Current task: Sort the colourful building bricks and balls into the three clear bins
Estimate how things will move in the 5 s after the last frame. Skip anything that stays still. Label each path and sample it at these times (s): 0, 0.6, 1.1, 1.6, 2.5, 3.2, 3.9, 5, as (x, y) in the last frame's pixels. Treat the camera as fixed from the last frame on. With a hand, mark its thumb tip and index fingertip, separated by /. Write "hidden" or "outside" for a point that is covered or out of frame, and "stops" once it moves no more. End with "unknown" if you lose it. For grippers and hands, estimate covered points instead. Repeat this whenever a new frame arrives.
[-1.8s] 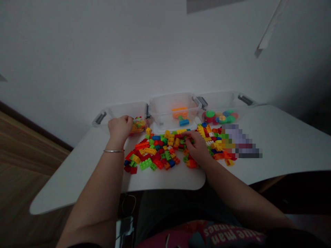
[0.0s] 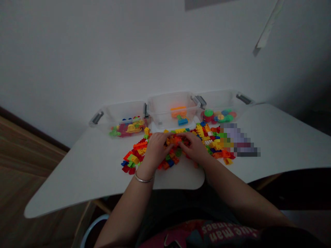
round yellow toy piece: hidden hidden hidden hidden (176, 144) (154, 131) (129, 117) (120, 133)
left hand: (172, 143)/(173, 134) (161, 139)/(162, 138) (161, 141)/(164, 137) (163, 141)/(166, 139) (176, 150)/(176, 140) (156, 133)/(154, 124) (130, 116)/(129, 116) (171, 141)/(174, 135)
right hand: (179, 141)/(176, 136) (179, 140)/(173, 138) (208, 135)/(205, 134) (218, 139)/(218, 138) (177, 143)/(179, 141) (179, 151)/(174, 150) (182, 150)/(177, 151) (179, 154)/(177, 152)

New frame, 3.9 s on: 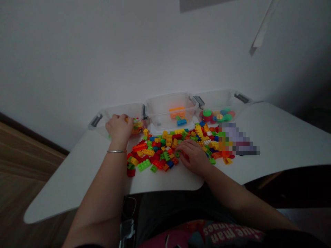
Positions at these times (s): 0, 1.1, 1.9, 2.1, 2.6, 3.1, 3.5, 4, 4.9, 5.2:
round yellow toy piece: (127, 120) (119, 136) stops
small green toy piece: hidden hidden hidden hidden (177, 151) (179, 148) (152, 130) (119, 116) hidden hidden
left hand: (128, 119)/(127, 119) (169, 143)/(172, 137) (168, 146)/(170, 139) (168, 146)/(170, 139) (167, 145)/(170, 137) (177, 150)/(180, 147) (152, 132)/(150, 129) (119, 119)/(122, 115) (133, 126)/(127, 115) (165, 141)/(166, 133)
right hand: (180, 152)/(175, 154) (178, 156)/(175, 154) (176, 157)/(173, 153) (177, 156)/(174, 154) (177, 152)/(175, 149) (179, 149)/(181, 148) (181, 149)/(179, 149) (183, 149)/(180, 149) (186, 147)/(183, 136) (186, 146)/(183, 136)

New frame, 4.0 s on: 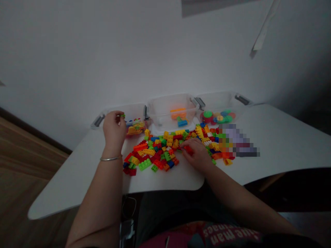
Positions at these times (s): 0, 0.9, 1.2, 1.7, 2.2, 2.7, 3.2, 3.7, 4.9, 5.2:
small yellow brick: (176, 143) (176, 143) (176, 143) hidden hidden hidden (177, 145) (178, 144) (184, 124) (185, 120)
left hand: (122, 119)/(124, 115) (135, 126)/(130, 115) (166, 140)/(167, 133) (174, 148)/(176, 144) (174, 148)/(177, 145) (175, 147)/(174, 148) (172, 150)/(173, 149) (167, 145)/(170, 144) (161, 146)/(164, 141) (160, 146)/(162, 142)
right hand: (183, 148)/(180, 148) (186, 146)/(183, 136) (187, 145)/(183, 136) (185, 148)/(181, 141) (185, 148)/(180, 143) (186, 147)/(181, 142) (183, 148)/(177, 141) (182, 148)/(176, 141) (181, 109)/(181, 115) (180, 109)/(180, 115)

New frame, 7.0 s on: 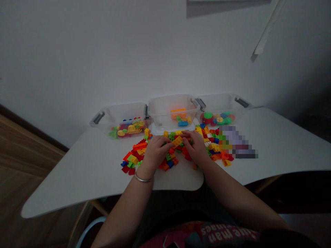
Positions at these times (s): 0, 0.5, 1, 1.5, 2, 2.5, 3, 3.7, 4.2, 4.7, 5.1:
golden yellow brick: (177, 141) (179, 141) (180, 122) (182, 116) stops
long bright yellow brick: (180, 133) (180, 133) (180, 133) (180, 133) (180, 133) (180, 133) (180, 133) (180, 134) (181, 130) (177, 136) (173, 141)
left hand: (172, 146)/(173, 147) (172, 147)/(175, 144) (165, 143)/(168, 136) (161, 143)/(164, 139) (161, 143)/(164, 141) (162, 144)/(165, 141) (166, 144)/(169, 143) (167, 145)/(169, 144) (167, 145)/(170, 144) (170, 145)/(169, 136) (172, 147)/(169, 141)
right hand: (184, 138)/(181, 133) (183, 140)/(179, 139) (184, 123)/(183, 121) (184, 109)/(181, 111) (183, 109)/(182, 114) (182, 126)/(178, 125) (186, 138)/(184, 130) (185, 139)/(181, 133) (185, 137)/(183, 136) (177, 146)/(173, 146) (179, 141)/(176, 138)

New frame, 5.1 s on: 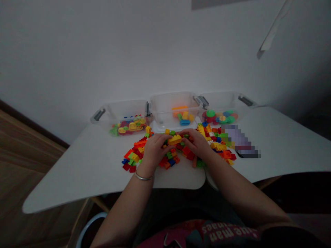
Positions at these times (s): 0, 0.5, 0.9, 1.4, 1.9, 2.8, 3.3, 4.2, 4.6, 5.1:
long bright yellow brick: (175, 139) (176, 133) (184, 102) (186, 108) (187, 115) (187, 115) (187, 115) hidden hidden hidden
yellow brick: hidden hidden hidden hidden (172, 134) (175, 131) (179, 135) (184, 116) stops
left hand: (174, 145)/(171, 138) (172, 144)/(168, 131) (161, 140)/(163, 132) (167, 142)/(166, 133) (168, 144)/(167, 137) (170, 143)/(174, 133) (171, 144)/(177, 137) (161, 141)/(164, 139) (163, 142)/(167, 139) (168, 142)/(171, 139)
right hand: (182, 139)/(179, 135) (180, 132)/(179, 129) (186, 101)/(185, 100) (182, 105)/(184, 111) (181, 123)/(177, 124) (179, 137)/(176, 131) (180, 135)/(177, 132) (179, 105)/(182, 112) (187, 111)/(181, 112) (182, 141)/(179, 135)

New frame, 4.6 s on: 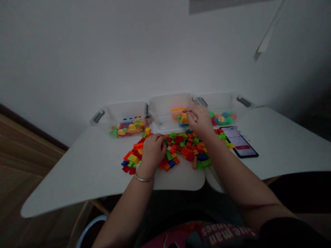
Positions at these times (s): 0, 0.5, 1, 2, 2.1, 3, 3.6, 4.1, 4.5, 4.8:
red brick: (178, 139) (181, 139) (184, 138) (190, 102) (186, 104) (177, 120) stops
left hand: (163, 143)/(167, 141) (167, 144)/(170, 140) (168, 144)/(171, 141) (165, 145)/(168, 142) (165, 145)/(168, 142) (167, 145)/(170, 141) (168, 147)/(170, 141) (176, 152)/(182, 148) (179, 153)/(184, 149) (179, 153)/(183, 148)
right hand: (186, 113)/(181, 114) (182, 142)/(179, 137) (182, 141)/(181, 139) (195, 104)/(187, 102) (192, 105)/(184, 105) (186, 122)/(181, 121) (188, 140)/(184, 134) (187, 138)/(183, 135) stops

